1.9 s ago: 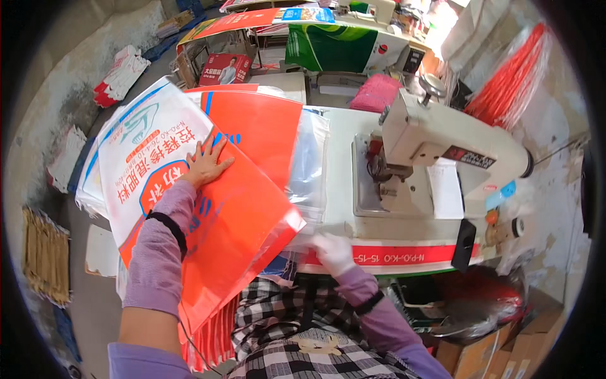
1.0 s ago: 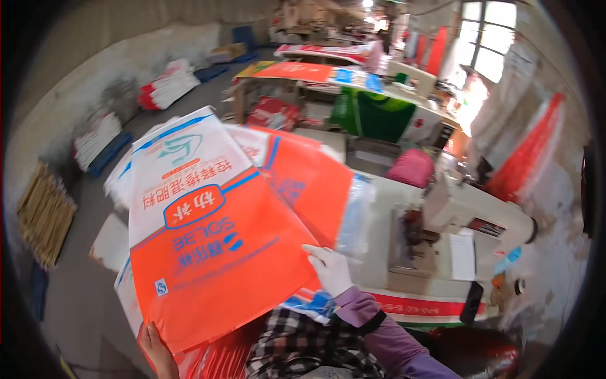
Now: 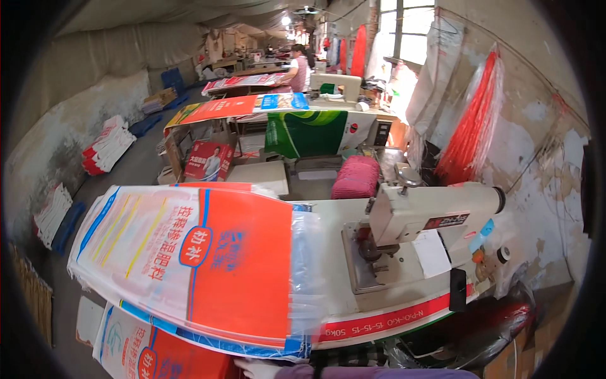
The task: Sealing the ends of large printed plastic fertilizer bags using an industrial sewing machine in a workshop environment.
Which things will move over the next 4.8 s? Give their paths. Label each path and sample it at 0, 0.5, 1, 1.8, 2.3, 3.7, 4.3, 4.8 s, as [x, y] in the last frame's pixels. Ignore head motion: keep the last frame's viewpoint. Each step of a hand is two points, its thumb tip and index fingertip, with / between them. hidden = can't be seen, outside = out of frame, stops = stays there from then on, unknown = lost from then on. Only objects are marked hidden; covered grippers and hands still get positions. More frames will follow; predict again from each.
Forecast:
left hand: outside [294, 297]/[287, 301] [302, 325]/[303, 323] [277, 305]/[272, 291] [252, 304]/[253, 310] [283, 332]/[267, 318] [261, 326]/[255, 328] [261, 325]/[254, 330]
right hand: [238, 372]/[230, 363] [309, 371]/[302, 364] [304, 314]/[298, 316] [276, 320]/[280, 315] [272, 328]/[266, 326] [271, 357]/[264, 356] [286, 347]/[278, 337] [287, 344]/[281, 337]

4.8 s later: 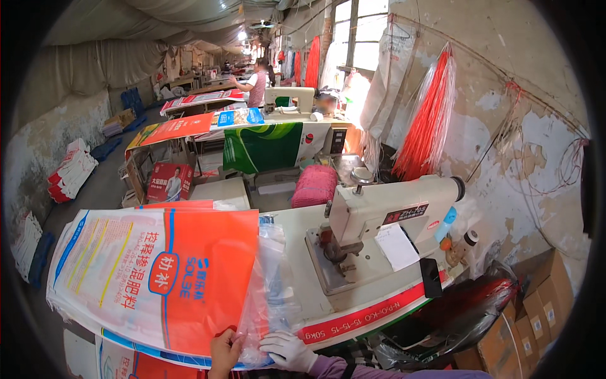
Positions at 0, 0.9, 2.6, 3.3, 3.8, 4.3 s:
orange and white fertilizer bag: [161, 273] [153, 284] [201, 278] [265, 301] [277, 257] [245, 282]
left hand: [242, 338]/[237, 344] [216, 354]/[209, 355] [194, 223]/[199, 219] [295, 254]/[312, 254] [310, 304]/[314, 303] [280, 342]/[286, 339]
right hand: [271, 354]/[264, 347] [231, 347]/[232, 337] [291, 342]/[284, 330] [360, 349]/[357, 339] [347, 328]/[341, 321] [274, 326]/[264, 321]

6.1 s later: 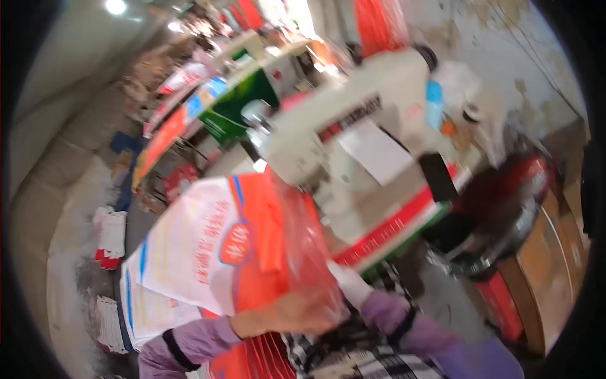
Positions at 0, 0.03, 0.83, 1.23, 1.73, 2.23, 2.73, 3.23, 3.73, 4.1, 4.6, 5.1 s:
orange and white fertilizer bag: [232, 246] [238, 246] [257, 251] [260, 254] [249, 218] [204, 231] [219, 251] [230, 255] [223, 247] [195, 238] [177, 308] [158, 310]
left hand: [322, 331]/[331, 314] [326, 328]/[330, 309] [333, 337]/[332, 326] [261, 260]/[273, 254] [177, 191]/[180, 174] [68, 224]/[72, 231] [300, 214]/[303, 206] [328, 252]/[322, 230] [226, 318]/[217, 298] [180, 305]/[184, 287] [162, 366]/[159, 363] outside
right hand: [326, 263]/[316, 267] [327, 261]/[316, 267] [335, 286]/[336, 277] [322, 277]/[334, 238] [315, 229]/[320, 207] [283, 293]/[293, 285] [337, 324]/[336, 322] [338, 325]/[342, 327] [342, 291]/[347, 286] [277, 262]/[280, 259] [250, 371]/[244, 358] [227, 266]/[217, 264]

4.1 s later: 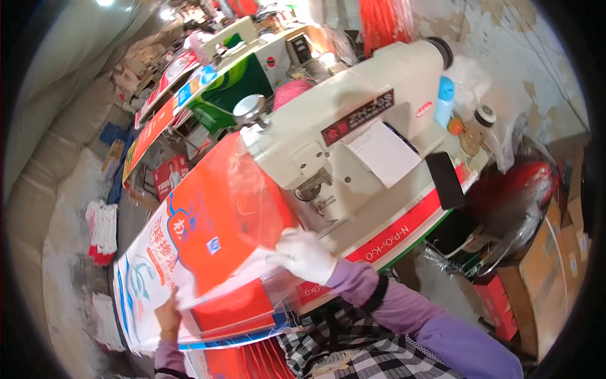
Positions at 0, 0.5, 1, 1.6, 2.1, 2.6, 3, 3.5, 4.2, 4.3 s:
orange and white fertilizer bag: [189, 242] [174, 311] [154, 317] outside [210, 376] stops
orange and white fertilizer bag: [227, 308] [227, 308] [227, 308] [227, 308] [132, 287] [156, 288] [130, 309] [142, 301] [119, 321] [118, 324]
left hand: [177, 307]/[180, 288] [161, 366]/[158, 363] outside outside [288, 299]/[273, 293] [260, 272]/[263, 271] [241, 290]/[242, 293] [250, 289]/[250, 296] [241, 351]/[239, 349] [239, 365]/[238, 361]
right hand: [278, 270]/[280, 265] outside/[244, 366] [224, 268]/[213, 266] [262, 327]/[258, 322] [296, 361]/[291, 359] [269, 269]/[276, 267] [268, 280]/[272, 264] [260, 298]/[252, 295] [258, 325]/[255, 326] [258, 314]/[257, 314]

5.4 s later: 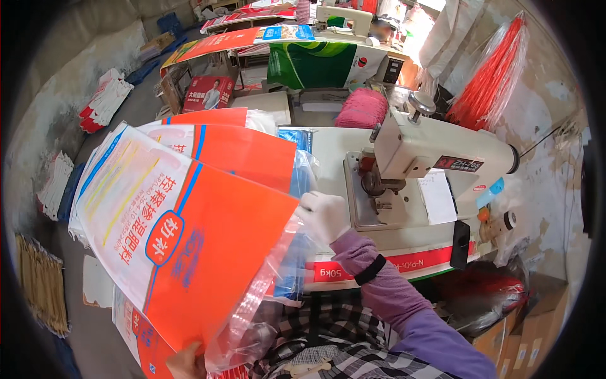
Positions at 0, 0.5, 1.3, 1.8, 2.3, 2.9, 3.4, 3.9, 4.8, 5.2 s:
orange and white fertilizer bag: [170, 237] [133, 235] [199, 218] [200, 217] [199, 217] [200, 216] [202, 216] [202, 218] [255, 224] [247, 186]
left hand: [195, 353]/[196, 347] [105, 135]/[110, 131] [275, 171]/[280, 167] [274, 170]/[281, 166] [275, 171]/[279, 167] [274, 170]/[279, 167] [276, 171]/[280, 168] [274, 172]/[281, 167] [341, 186]/[350, 185] [352, 221]/[354, 216]
right hand: [305, 216]/[306, 210] [226, 300]/[215, 271] [347, 279]/[334, 269] [345, 279]/[332, 268] [343, 281]/[331, 268] [342, 279]/[330, 268] [343, 278]/[335, 268] [341, 281]/[334, 268] [368, 308]/[367, 301] [360, 289]/[359, 275]

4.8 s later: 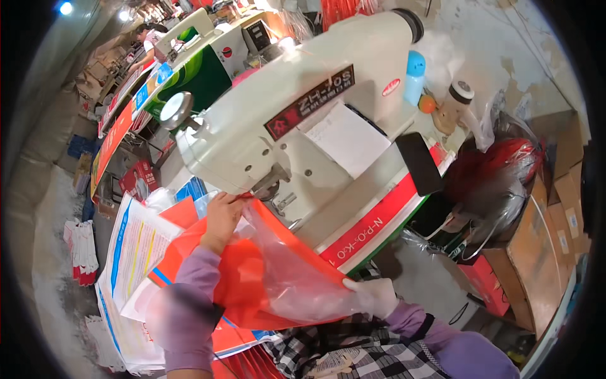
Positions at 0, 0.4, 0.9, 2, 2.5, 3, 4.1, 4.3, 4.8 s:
orange and white fertilizer bag: [223, 275] [193, 253] [179, 292] [219, 271] [209, 284] [195, 267] [198, 280] [190, 269] [160, 272]
left hand: [240, 205]/[248, 198] [264, 237]/[264, 230] [255, 329]/[261, 324] [302, 339]/[301, 322] [357, 346]/[357, 334] [268, 324]/[267, 317] [321, 346]/[330, 331] [137, 302]/[119, 271] unknown
right hand: [351, 296]/[348, 288] [323, 290]/[317, 274] [252, 293]/[238, 295] [316, 321]/[306, 286] [270, 235]/[268, 206] [307, 313]/[299, 301] [265, 234]/[264, 201] [272, 239]/[267, 208] [262, 339]/[271, 313]

